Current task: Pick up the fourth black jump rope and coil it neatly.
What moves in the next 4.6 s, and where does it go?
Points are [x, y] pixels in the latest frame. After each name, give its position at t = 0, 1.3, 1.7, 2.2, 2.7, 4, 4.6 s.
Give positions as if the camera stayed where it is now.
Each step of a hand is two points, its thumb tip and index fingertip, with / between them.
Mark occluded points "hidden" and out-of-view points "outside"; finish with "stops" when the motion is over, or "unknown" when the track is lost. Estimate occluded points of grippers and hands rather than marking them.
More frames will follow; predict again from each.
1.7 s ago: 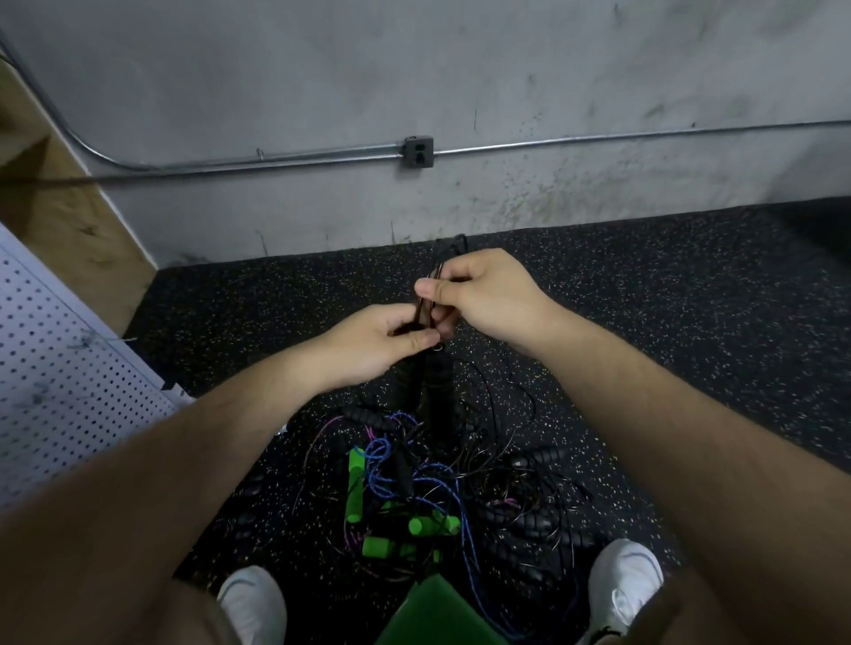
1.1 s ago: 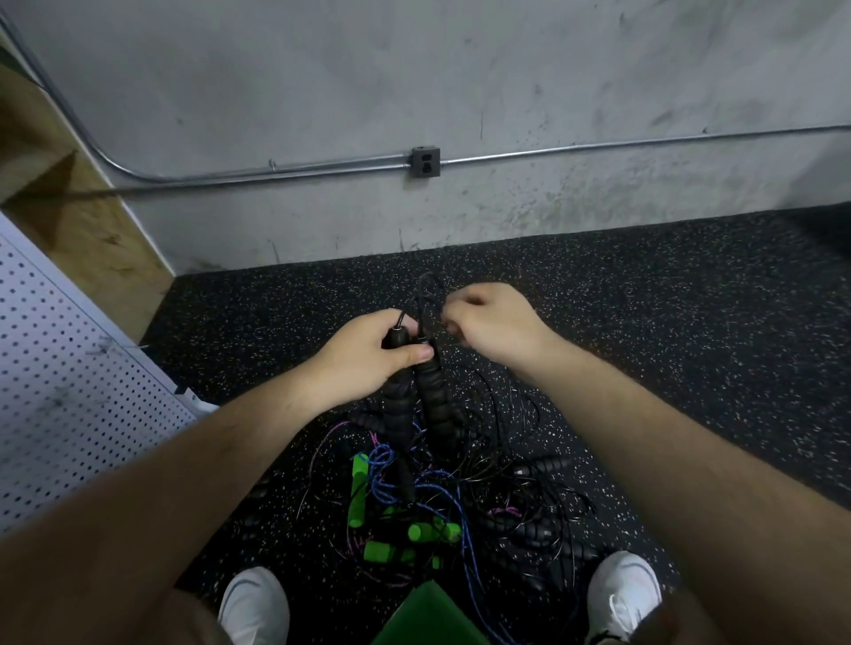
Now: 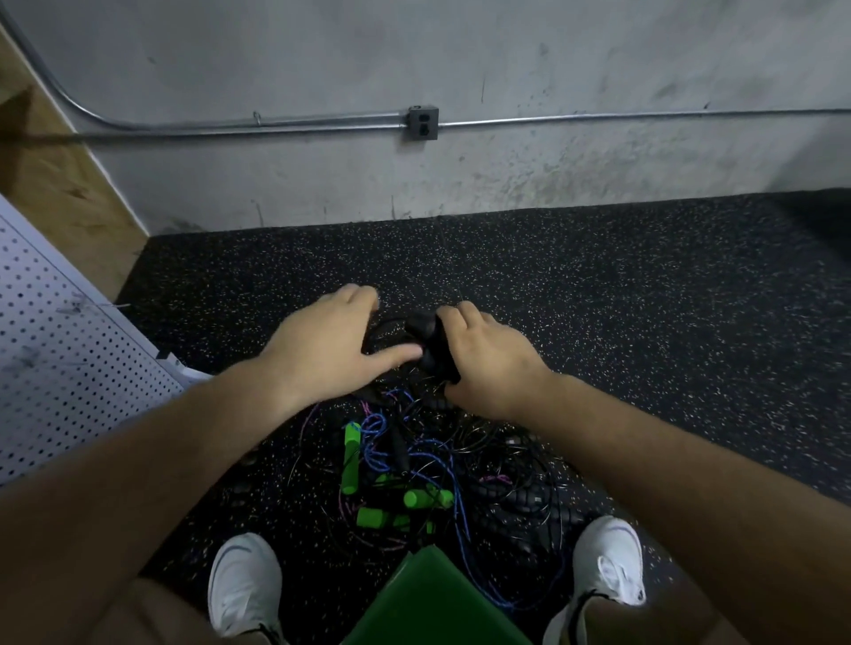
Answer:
black jump rope with foam handles: [418, 338] [405, 305] [406, 283] [345, 261] [391, 306] [433, 310] [362, 283]
left hand: [427, 361]/[392, 314] [402, 330]/[419, 268] [404, 302]/[417, 246] [342, 289]/[356, 223] [378, 331]/[409, 270] [427, 342]/[423, 266] [359, 314]/[351, 250]
right hand: [441, 385]/[437, 315] [417, 351]/[456, 271] [271, 385]/[276, 378] [393, 318]/[405, 338] [422, 285]/[446, 313] [454, 296]/[444, 303] [405, 337]/[430, 364]

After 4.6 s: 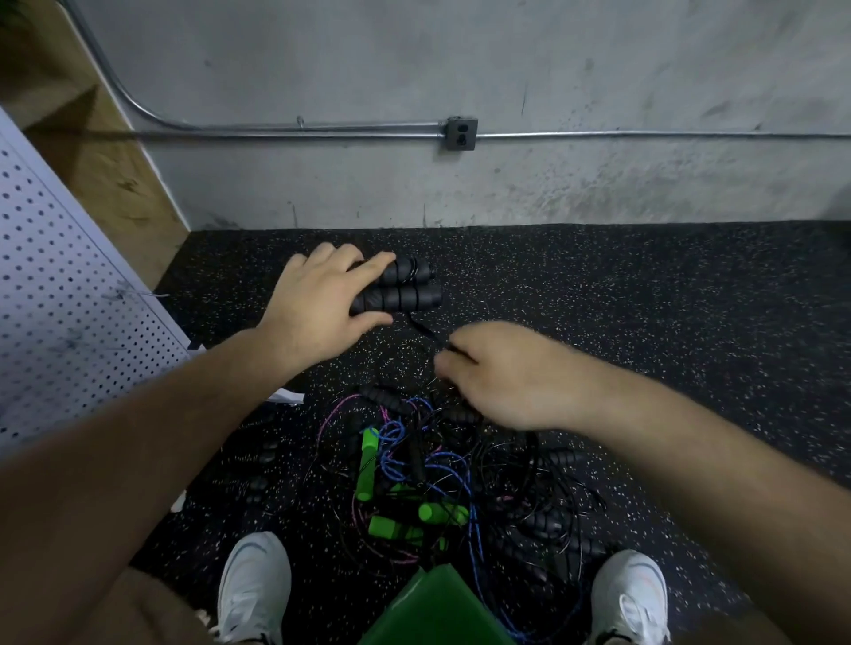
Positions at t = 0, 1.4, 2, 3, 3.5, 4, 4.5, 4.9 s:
black jump rope with foam handles: [398, 287] [474, 363] [448, 289] [498, 335] [434, 283] [502, 379] [472, 308] [478, 367]
left hand: [390, 319]/[387, 253] [460, 396]/[483, 320] [430, 323]/[429, 247] [472, 374]/[497, 298] [416, 313]/[417, 243] [468, 399]/[496, 330] [437, 333]/[449, 271] [427, 372]/[469, 321]
right hand: [439, 346]/[464, 375] [503, 303]/[507, 309] [430, 372]/[445, 394] [492, 352]/[496, 355] [438, 361]/[456, 387] [510, 295]/[516, 298] [447, 389]/[459, 417] [503, 298]/[509, 314]

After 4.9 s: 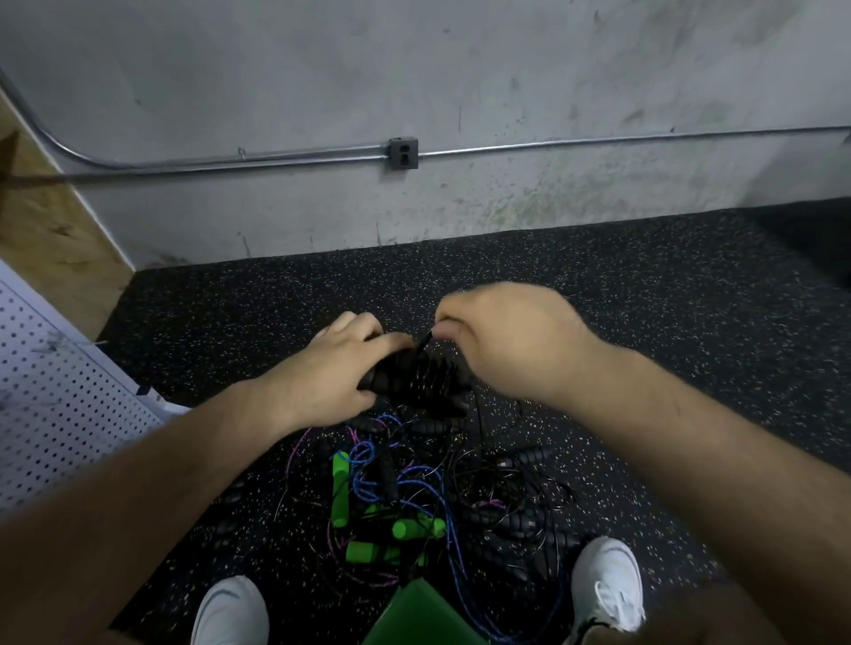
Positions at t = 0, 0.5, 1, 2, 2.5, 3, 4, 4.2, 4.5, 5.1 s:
black jump rope with foam handles: [420, 379] [449, 352] [398, 371] [389, 263] [385, 264] [392, 258] stops
left hand: [376, 390]/[412, 336] [418, 379]/[420, 311] [390, 396]/[404, 342] [384, 295]/[356, 248] [378, 292]/[371, 234] [395, 303]/[376, 220] [394, 326]/[377, 232] [386, 323]/[377, 233] [381, 318]/[372, 239] [385, 311]/[374, 234]
right hand: [431, 311]/[440, 326] [423, 396]/[439, 422] [399, 384]/[427, 392] [386, 356]/[389, 310] [401, 327]/[407, 224] [449, 279]/[441, 201] [447, 367]/[443, 279] [442, 364]/[442, 280] [434, 365]/[433, 283] [421, 303]/[415, 304]

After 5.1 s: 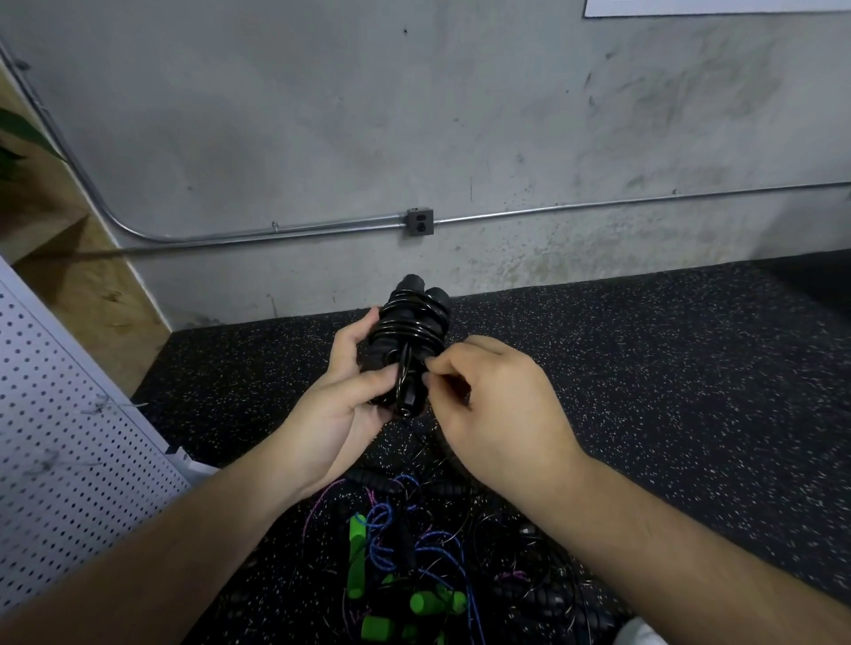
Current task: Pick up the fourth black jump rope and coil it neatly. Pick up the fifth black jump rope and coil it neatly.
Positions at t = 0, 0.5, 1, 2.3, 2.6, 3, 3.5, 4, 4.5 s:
black jump rope with foam handles: [408, 339] [415, 371] [420, 377] [433, 409] [420, 410] [387, 388] [323, 400] [258, 477] [201, 597]
left hand: [402, 382]/[392, 310] [417, 390]/[421, 328] [436, 403]/[435, 353] [435, 421]/[437, 390] [412, 380]/[416, 382] [359, 366]/[356, 379] [294, 369]/[282, 381] [235, 455]/[230, 466] [174, 581]/[172, 591]
right hand: [434, 374]/[429, 374] [429, 359]/[418, 333] [438, 355]/[439, 358] [438, 367]/[436, 371] [417, 364]/[413, 350] [387, 415]/[381, 356] [320, 426]/[312, 362] [264, 503]/[254, 443] [214, 632]/[213, 574]

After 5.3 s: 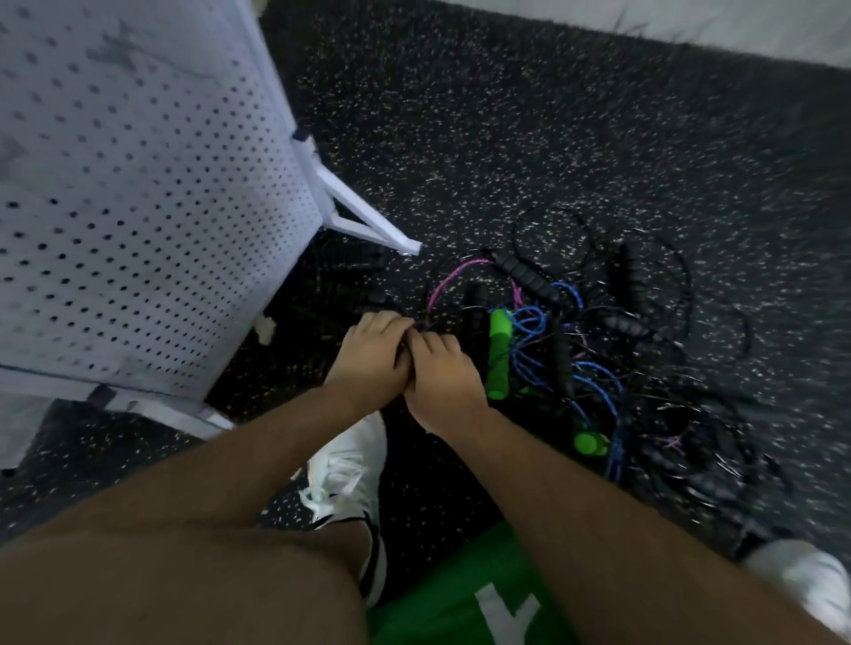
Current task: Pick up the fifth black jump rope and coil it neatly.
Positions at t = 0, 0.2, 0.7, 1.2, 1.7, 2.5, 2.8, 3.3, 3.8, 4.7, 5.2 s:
black jump rope with foam handles: [560, 356] [560, 356] [560, 356] [647, 308] outside outside outside outside outside outside outside
left hand: [408, 347]/[407, 327] [498, 365]/[496, 339] [550, 370]/[556, 358] [651, 287]/[680, 294] outside outside outside outside outside unknown
right hand: [408, 375]/[411, 332] [500, 370]/[501, 340] [603, 398]/[599, 370] [725, 357]/[695, 282] unknown

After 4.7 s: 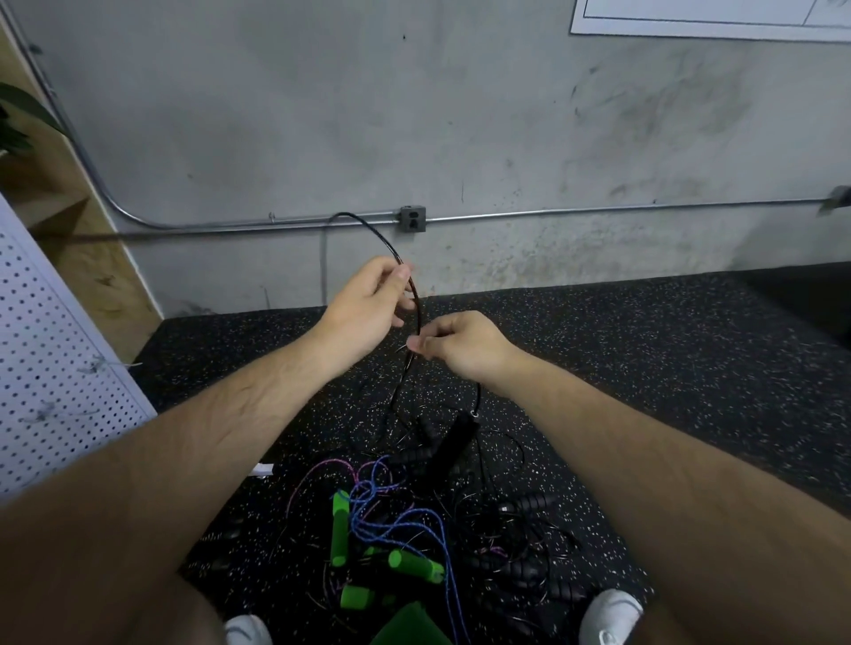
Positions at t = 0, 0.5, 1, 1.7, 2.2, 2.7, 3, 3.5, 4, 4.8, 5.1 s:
black jump rope with foam handles: [455, 432] [454, 432] [407, 352] [412, 341] [431, 352] [417, 360] [421, 362] [423, 380] [399, 385] [418, 394] [421, 396]
left hand: [402, 276]/[408, 281] [397, 332]/[392, 333] [359, 268]/[366, 272] [412, 292]/[430, 296] [420, 352]/[429, 343] [399, 276]/[415, 288] [412, 326]/[429, 327] [388, 273]/[406, 276] [404, 310]/[417, 315] [405, 329]/[413, 339] [407, 308]/[411, 309]
right hand: [410, 336]/[416, 346] [407, 308]/[408, 327] [389, 345]/[387, 338] [431, 307]/[417, 293] [421, 288]/[413, 297] [403, 353]/[400, 351] [414, 294]/[413, 309] [409, 359]/[409, 364] [412, 309]/[404, 298] [409, 310]/[411, 322] [413, 315]/[398, 309]

